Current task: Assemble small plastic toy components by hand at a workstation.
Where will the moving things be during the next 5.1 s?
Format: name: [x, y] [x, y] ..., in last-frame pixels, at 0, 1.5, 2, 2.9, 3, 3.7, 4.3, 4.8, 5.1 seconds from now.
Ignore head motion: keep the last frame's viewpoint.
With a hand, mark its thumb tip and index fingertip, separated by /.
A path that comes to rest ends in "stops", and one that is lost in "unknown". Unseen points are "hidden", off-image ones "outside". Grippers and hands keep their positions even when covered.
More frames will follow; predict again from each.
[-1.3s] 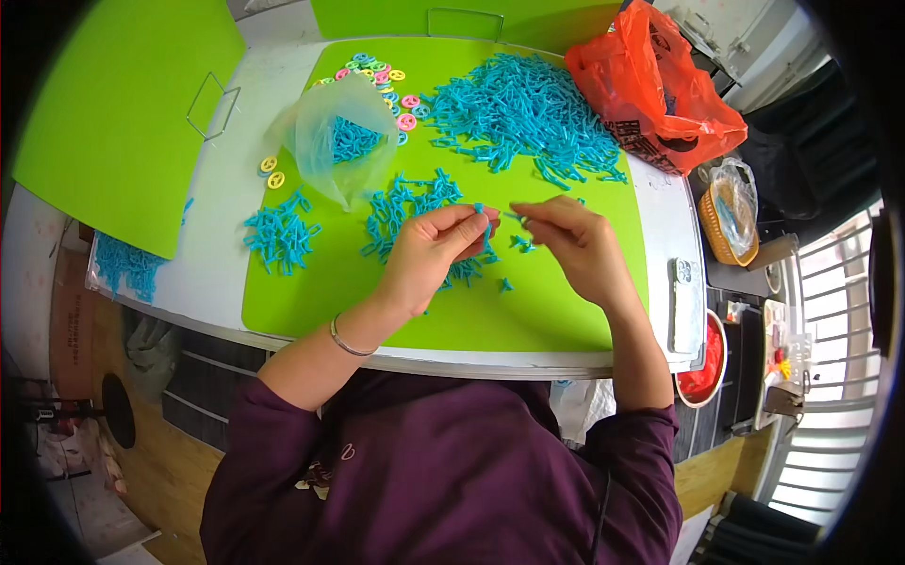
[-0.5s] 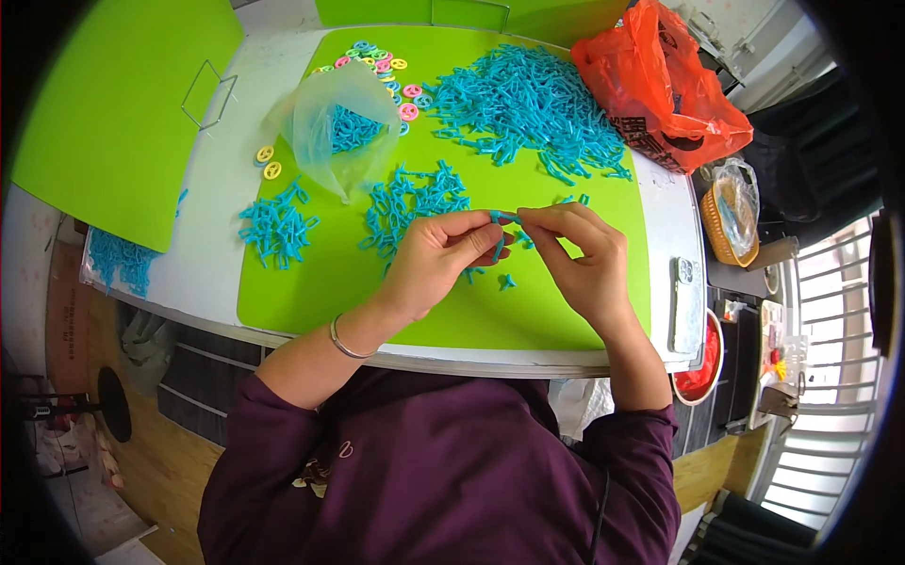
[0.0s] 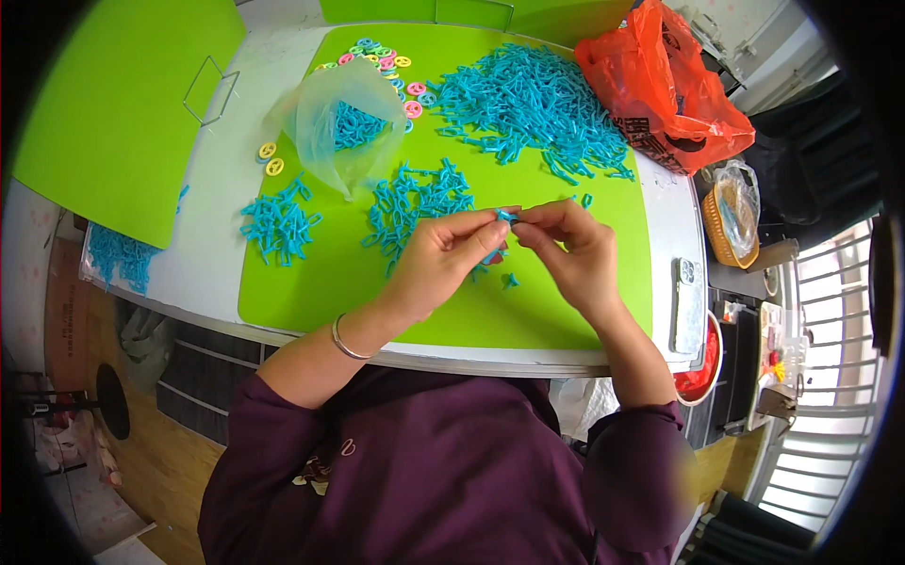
blue plastic toy bike frame: [496, 240] [418, 168] [469, 199] [473, 199] [474, 199] [478, 202] [475, 212] [505, 227] [478, 200]
blue plastic toy fork piece: [511, 218] hidden hidden hidden hidden hidden hidden [496, 199] [464, 173]
blue plastic toy handlebar: hidden hidden [500, 200] [502, 207] [502, 207] [499, 212] [491, 220] [519, 190] [490, 171]
left hand: [502, 235]/[512, 236] [450, 177]/[438, 164] [486, 219]/[489, 208] [485, 221]/[483, 220] [485, 222]/[483, 220] [485, 225]/[479, 194] [477, 234]/[479, 181] [482, 212]/[496, 204] [464, 196]/[484, 199]
right hand: [520, 229]/[522, 216] [459, 190]/[465, 178] [504, 198]/[503, 193] [515, 196]/[498, 198] [514, 197]/[498, 198] [512, 206]/[505, 208] [495, 224]/[493, 228] [524, 196]/[515, 194] [530, 197]/[527, 187]

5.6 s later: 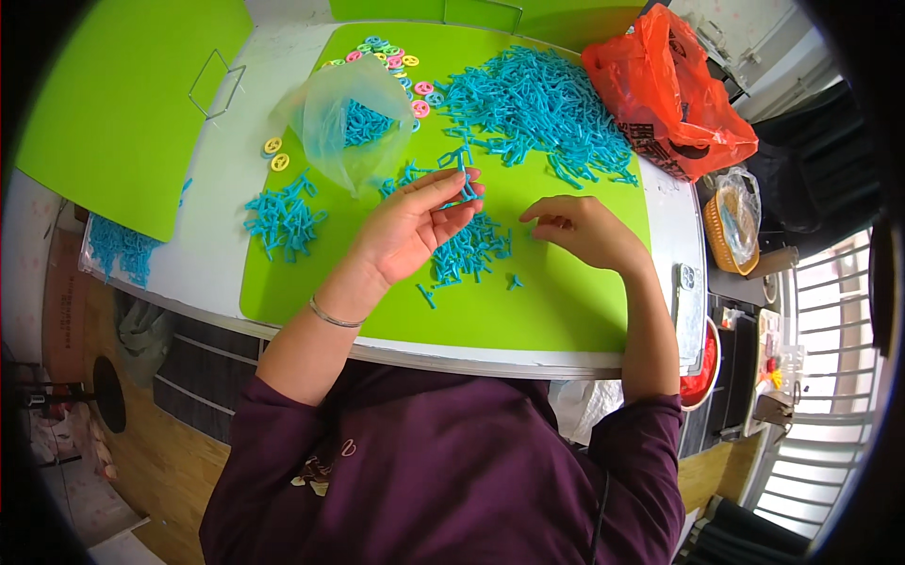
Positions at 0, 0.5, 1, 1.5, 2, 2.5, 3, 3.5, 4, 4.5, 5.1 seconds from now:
blue plastic toy bike frame: [465, 181] [494, 203] [489, 199] [489, 209] [431, 173] hidden hidden hidden hidden hidden hidden
blue plastic toy fork piece: [448, 158] [476, 182] [473, 176] [478, 186] [422, 150] hidden hidden hidden hidden hidden hidden
blue plastic toy handlebar: [468, 151] [504, 179] [496, 173] [506, 202] [434, 182] hidden hidden hidden hidden hidden hidden
small blue plastic toy seat: hidden [516, 206] [506, 206] [495, 213] hidden hidden hidden hidden hidden hidden hidden
blue plastic toy bike frame: hidden hidden hidden hidden hidden hidden [523, 187] [516, 186] [454, 174] [470, 189] [487, 211]
left hand: [452, 178]/[469, 175] [484, 206]/[495, 198] [479, 201]/[493, 195] [482, 210]/[486, 197] [446, 188]/[444, 168] [261, 215]/[265, 172] [448, 179]/[456, 154] [485, 204]/[484, 193] [449, 163]/[462, 163] [470, 186]/[484, 180] [489, 211]/[506, 203]
right hand: [542, 238]/[537, 223] [522, 210]/[516, 198] [520, 202]/[510, 198] [507, 215]/[503, 213] [539, 186]/[526, 178] [540, 180]/[531, 163] [534, 192]/[532, 181] [525, 195]/[531, 184] [543, 170]/[540, 152] [530, 185]/[536, 175] [521, 193]/[522, 184]

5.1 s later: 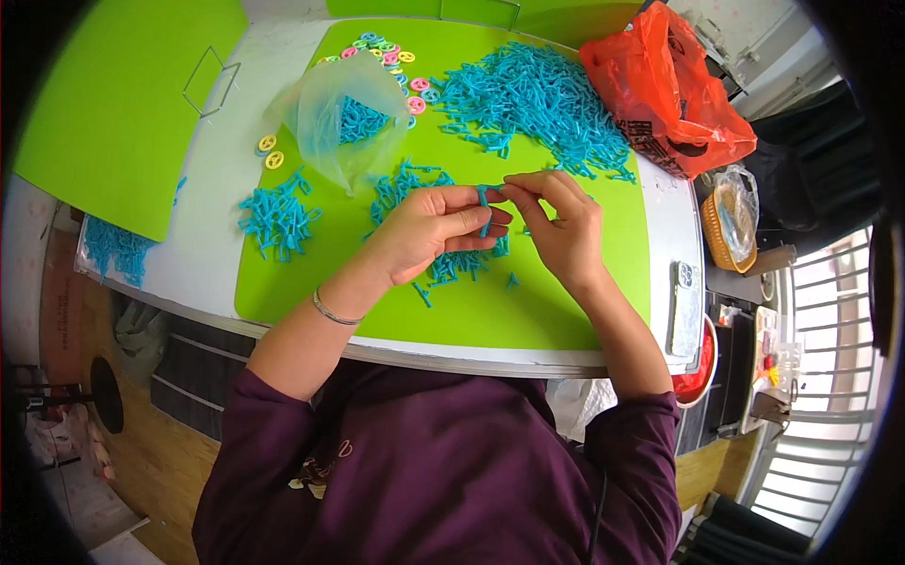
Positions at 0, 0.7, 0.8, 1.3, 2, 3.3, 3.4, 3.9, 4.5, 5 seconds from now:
blue plastic toy bike frame: [484, 209] [487, 208] [488, 210] [485, 207] [490, 199] [499, 199] [496, 200] [498, 217] [497, 227] [499, 218]
blue plastic toy handlebar: hidden hidden hidden hidden hidden [523, 209] [522, 205] [521, 203] [504, 214] [511, 200]
left hand: [486, 209]/[503, 200] [486, 208]/[506, 199] [486, 209]/[507, 200] [486, 208]/[505, 200] [490, 210]/[503, 205] [475, 197]/[483, 187] [476, 199]/[484, 190] [487, 219]/[491, 212] [487, 229]/[488, 217] [489, 211]/[484, 228]
right hand: [518, 191]/[519, 181] [522, 193]/[523, 187] [524, 193]/[525, 186] [520, 198]/[519, 187] [516, 195]/[518, 188] [523, 224]/[521, 203] [523, 224]/[521, 204] [525, 205]/[521, 203] [511, 217]/[509, 219] [520, 201]/[518, 199]

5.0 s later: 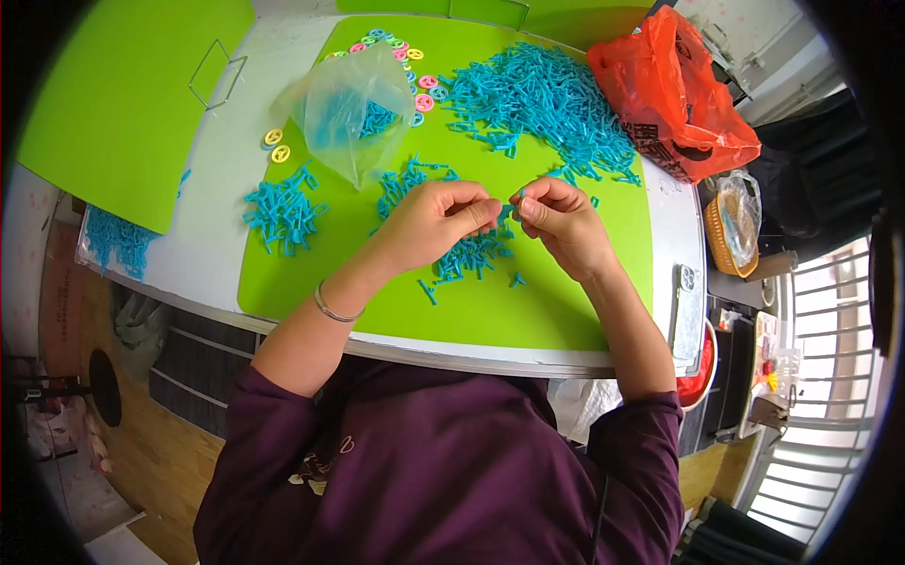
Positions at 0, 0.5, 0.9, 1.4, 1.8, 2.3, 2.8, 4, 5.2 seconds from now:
blue plastic toy bike frame: [505, 216] [504, 222] [503, 227] [502, 208] [467, 178] [497, 214] [493, 196] [458, 168] hidden
blue plastic toy fork piece: hidden hidden hidden hidden [460, 155] [493, 184] [483, 172] hidden hidden
blue plastic toy handlebar: [518, 199] [516, 198] [514, 205] [514, 187] [477, 151] [517, 192] [503, 169] [457, 148] hidden
left hand: [495, 210]/[490, 226] [493, 213]/[483, 235] [496, 217]/[485, 239] [498, 201]/[491, 214] [460, 169]/[475, 174] [493, 204]/[499, 199] [483, 191]/[496, 189] [470, 188]/[465, 169] [479, 177]/[484, 173]
right hand: [527, 199]/[524, 198] [525, 198]/[525, 201] [522, 206]/[520, 207] [523, 192]/[517, 196] [514, 223]/[510, 211] [516, 222]/[507, 213] [519, 205]/[512, 199] [530, 193]/[520, 181] [541, 217]/[546, 215]

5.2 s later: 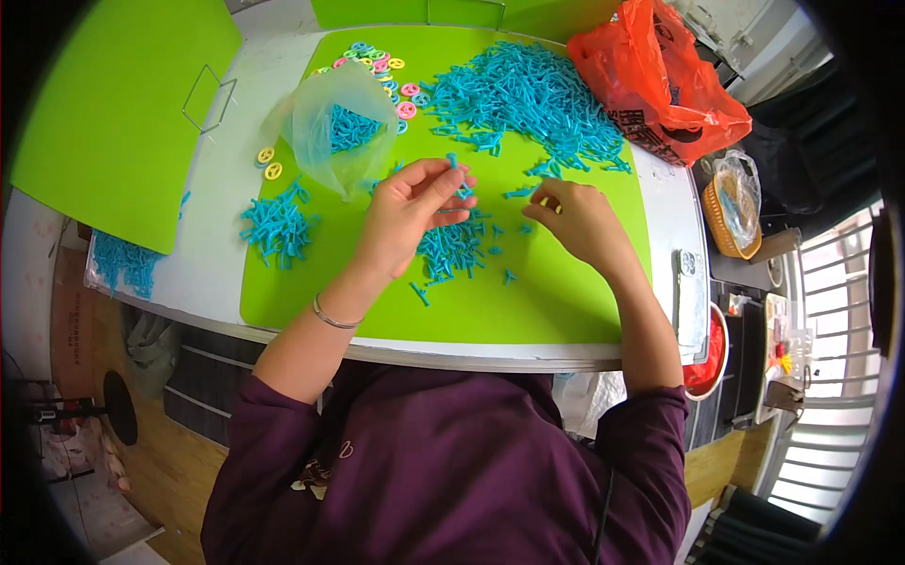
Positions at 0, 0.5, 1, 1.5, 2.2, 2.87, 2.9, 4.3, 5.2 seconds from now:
blue plastic toy bike frame: [458, 175] [477, 204] [481, 208] [479, 205] [459, 193] [465, 199] [465, 200] [396, 143] [486, 230]
small blue plastic toy seat: [526, 227] [509, 206] [491, 216] [483, 216] hidden hidden hidden hidden hidden
left hand: [460, 178]/[466, 174] [466, 199]/[477, 198] [472, 207]/[482, 204] [470, 211]/[474, 207] [474, 208]/[471, 191] [461, 194]/[477, 181] [461, 195]/[479, 183] [384, 138]/[393, 132] [478, 230]/[476, 208]
right hand: [530, 213]/[536, 211] [507, 215]/[511, 207] [493, 223]/[501, 220] [488, 220]/[498, 221] [510, 168]/[507, 165] [517, 181]/[518, 171] [515, 185]/[516, 174] [434, 166]/[434, 159] [525, 202]/[518, 190]

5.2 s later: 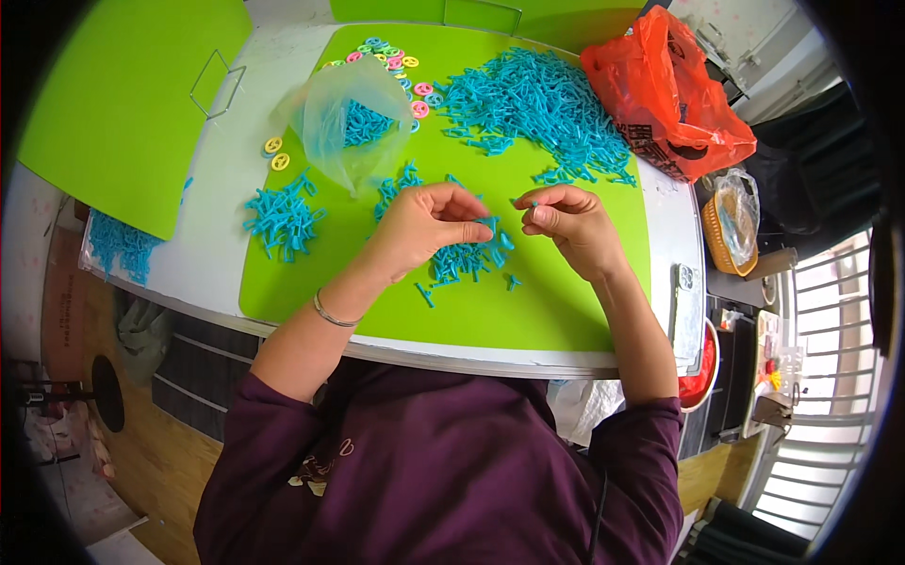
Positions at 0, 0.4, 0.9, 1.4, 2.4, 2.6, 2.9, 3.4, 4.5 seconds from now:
blue plastic toy handlebar: [526, 205] [510, 225] [504, 225] [502, 225] hidden hidden hidden hidden hidden
blue plastic toy bike frame: hidden hidden hidden hidden [528, 198] [522, 179] [494, 191] [440, 169] [455, 178]
left hand: [486, 233]/[485, 212] [489, 237]/[489, 224] [487, 237]/[488, 223] [486, 237]/[483, 225] [243, 203]/[236, 197] [343, 190]/[336, 174] [490, 198]/[489, 204] [432, 158]/[437, 161] [449, 168]/[459, 165]
right hand: [534, 209]/[527, 196] [519, 229]/[511, 221] [513, 230]/[509, 224] [510, 228]/[509, 223] [546, 200]/[546, 187] [534, 202]/[537, 195] [510, 221]/[511, 210] [486, 250]/[473, 229] [474, 255]/[459, 236]

